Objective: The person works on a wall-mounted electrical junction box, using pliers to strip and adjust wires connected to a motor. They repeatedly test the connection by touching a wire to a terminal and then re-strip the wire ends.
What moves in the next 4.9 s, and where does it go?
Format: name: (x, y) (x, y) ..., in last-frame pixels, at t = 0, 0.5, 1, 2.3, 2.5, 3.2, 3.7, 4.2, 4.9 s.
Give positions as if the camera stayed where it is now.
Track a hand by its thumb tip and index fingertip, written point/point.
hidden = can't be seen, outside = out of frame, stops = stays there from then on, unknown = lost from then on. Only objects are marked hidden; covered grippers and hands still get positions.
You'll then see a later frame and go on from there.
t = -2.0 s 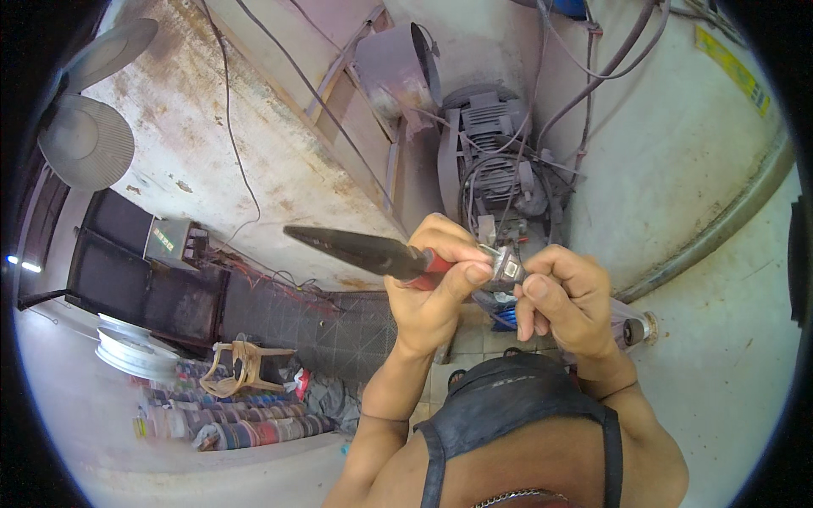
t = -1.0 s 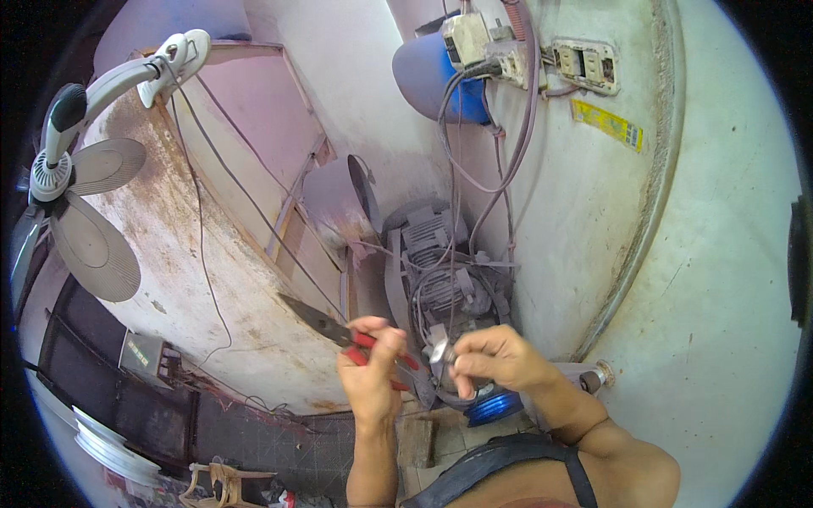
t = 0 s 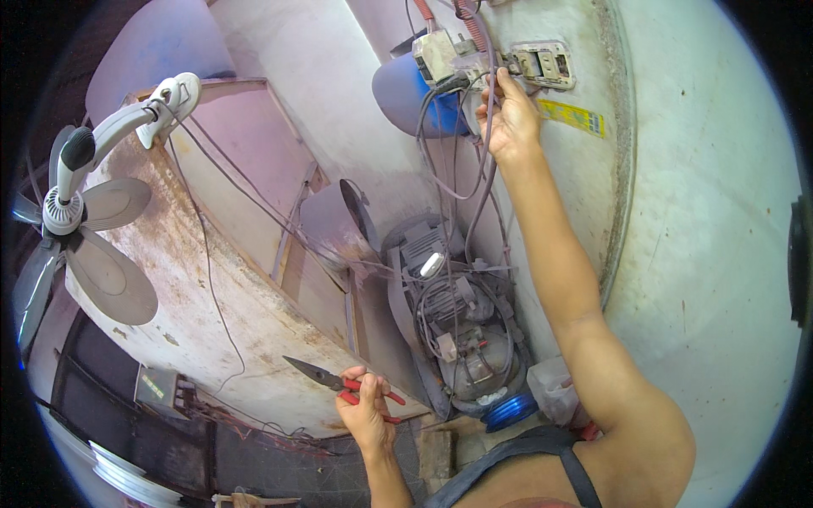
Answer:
red-handled needle-nose pliers: (339, 384) (345, 384) (342, 391) (369, 399) (374, 394) (373, 396) (373, 399) (370, 401) (365, 408)
left hand: (369, 376)/(357, 371) (375, 376)/(364, 371) (372, 384)/(360, 378) (395, 391)/(388, 387) (398, 388)/(390, 384) (396, 390)/(389, 385) (396, 392)/(389, 388) (397, 395)/(389, 392) (392, 402)/(385, 398)
right hand: (502, 68)/(497, 75) (510, 67)/(504, 69) (504, 153)/(504, 149) (508, 186)/(495, 178) (520, 124)/(500, 119) (506, 71)/(490, 71) (507, 69)/(496, 68) (509, 66)/(497, 64) (511, 68)/(502, 65)

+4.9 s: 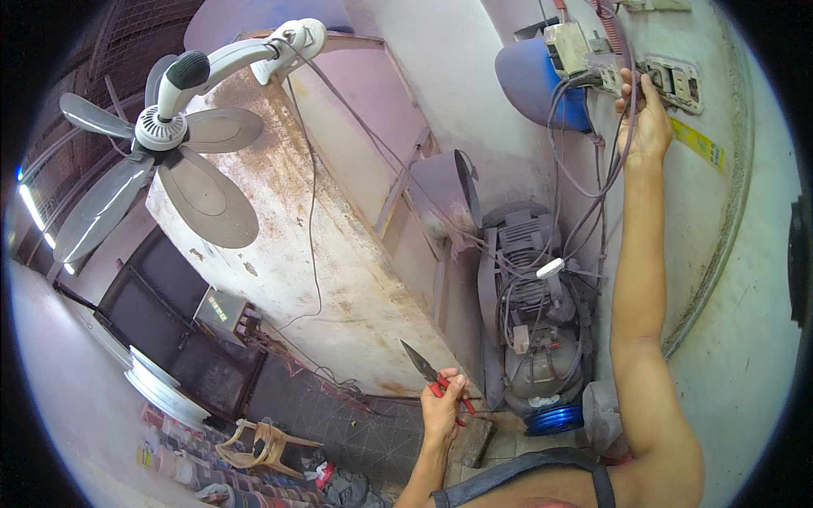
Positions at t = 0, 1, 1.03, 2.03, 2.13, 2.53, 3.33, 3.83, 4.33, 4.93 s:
red-handled needle-nose pliers: (433, 377) (457, 367) (458, 366) (462, 364) (462, 364) (462, 365) (465, 365) (475, 366) (453, 375) (457, 373)
dark power plug: (639, 76) (638, 81) (639, 79) (661, 89) (660, 88) (659, 79) (663, 81) (666, 80) (664, 82) (660, 86)
left hand: (461, 378)/(455, 372) (484, 369)/(477, 363) (485, 370)/(478, 363) (487, 368)/(482, 362) (487, 368)/(482, 362) (489, 369)/(482, 364) (492, 370)/(485, 364) (500, 370)/(494, 362) (478, 376)/(473, 370) (482, 375)/(476, 370)
right hand: (644, 77)/(635, 72) (640, 76)/(630, 74) (640, 77)/(631, 74) (663, 90)/(650, 86) (663, 90)/(652, 87) (660, 82)/(649, 78) (664, 85)/(654, 78) stops

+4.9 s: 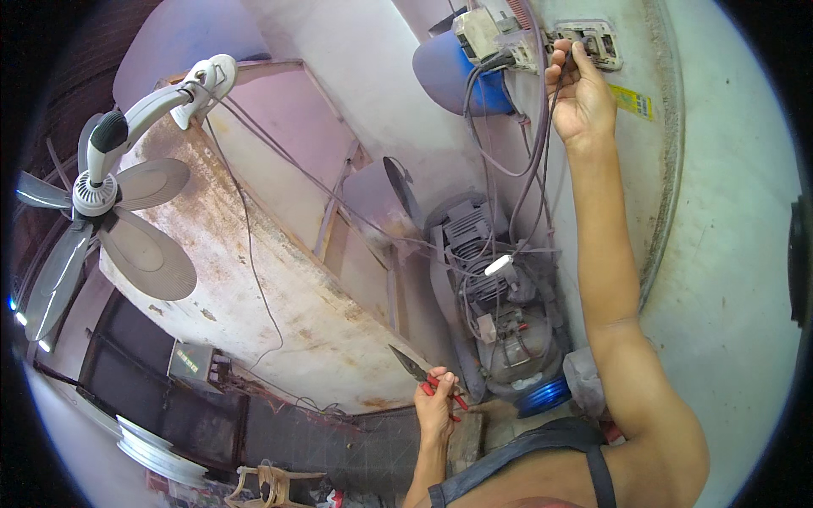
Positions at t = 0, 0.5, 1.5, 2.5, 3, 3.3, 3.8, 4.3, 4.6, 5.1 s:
red-handled needle-nose pliers: (424, 377) (433, 368) (431, 368) (436, 372) (433, 376) (443, 370) stops
dark power plug: (570, 51) (551, 73) (547, 48) stops
white inline cord switch: (498, 264) (498, 264) (498, 264) (498, 264) (498, 264) (485, 252) stops
left hand: (450, 374)/(443, 370) (458, 366)/(453, 361) (457, 367)/(450, 364) (461, 371)/(456, 367) (458, 372)/(454, 368) (467, 368)/(461, 365) (464, 371)/(460, 370) (469, 372)/(464, 370) stops
right hand: (577, 46)/(567, 43) (553, 55)/(536, 56) (552, 56)/(540, 49) (558, 51)/(537, 40) (550, 191)/(559, 174) (500, 261)/(508, 239) (498, 263)/(498, 251) (501, 260)/(502, 248) (500, 263)/(504, 244) (499, 257)/(501, 239)

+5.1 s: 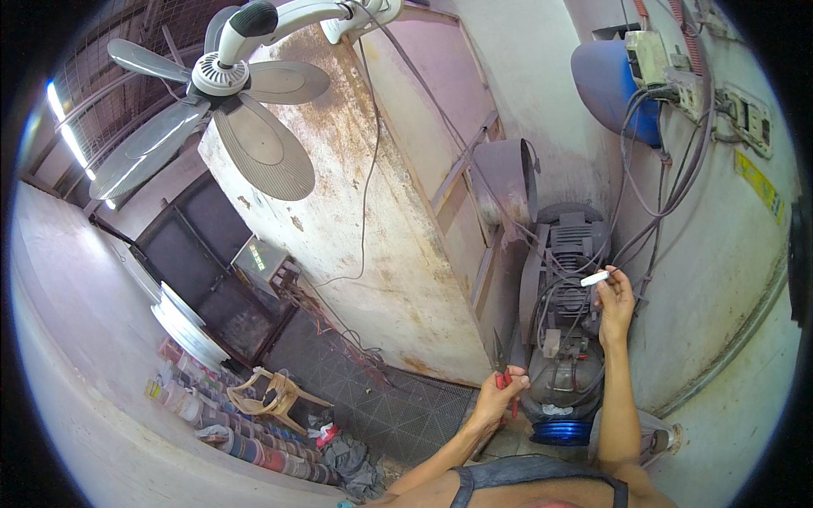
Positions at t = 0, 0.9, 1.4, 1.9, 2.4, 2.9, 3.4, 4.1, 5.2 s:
white inline cord switch: (594, 278) (608, 282) (609, 284) (611, 284) (611, 283) (610, 284) (606, 284) (600, 280) (600, 280)
right hand: (601, 283)/(608, 267) (623, 275)/(620, 274) (624, 278)/(621, 276) (624, 279)/(631, 270) (625, 279)/(636, 271) (623, 278)/(636, 270) (618, 281)/(632, 272) (723, 150)/(707, 140) (715, 97)/(700, 90)

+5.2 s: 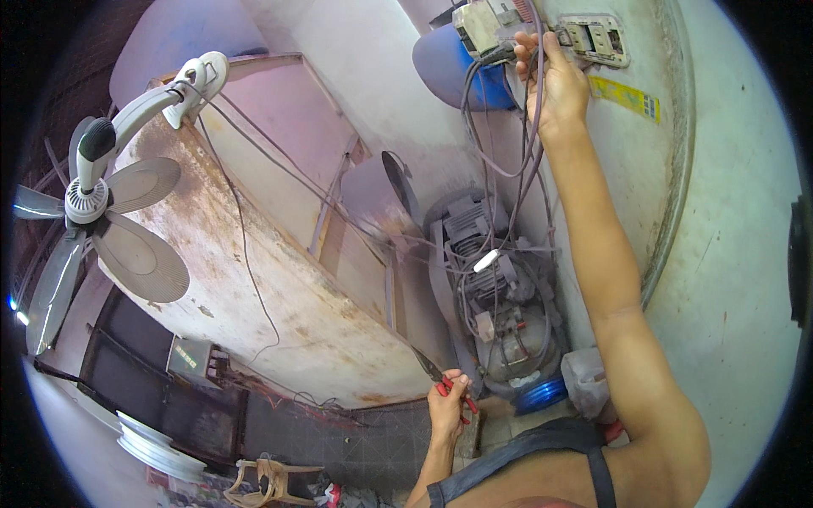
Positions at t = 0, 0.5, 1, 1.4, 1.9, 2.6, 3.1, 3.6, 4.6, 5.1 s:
right hand: (549, 36)/(531, 37) (554, 39)/(540, 42) (558, 37)/(545, 38) (558, 38)/(543, 37) (551, 79)/(543, 76) (503, 255)/(504, 246) stops

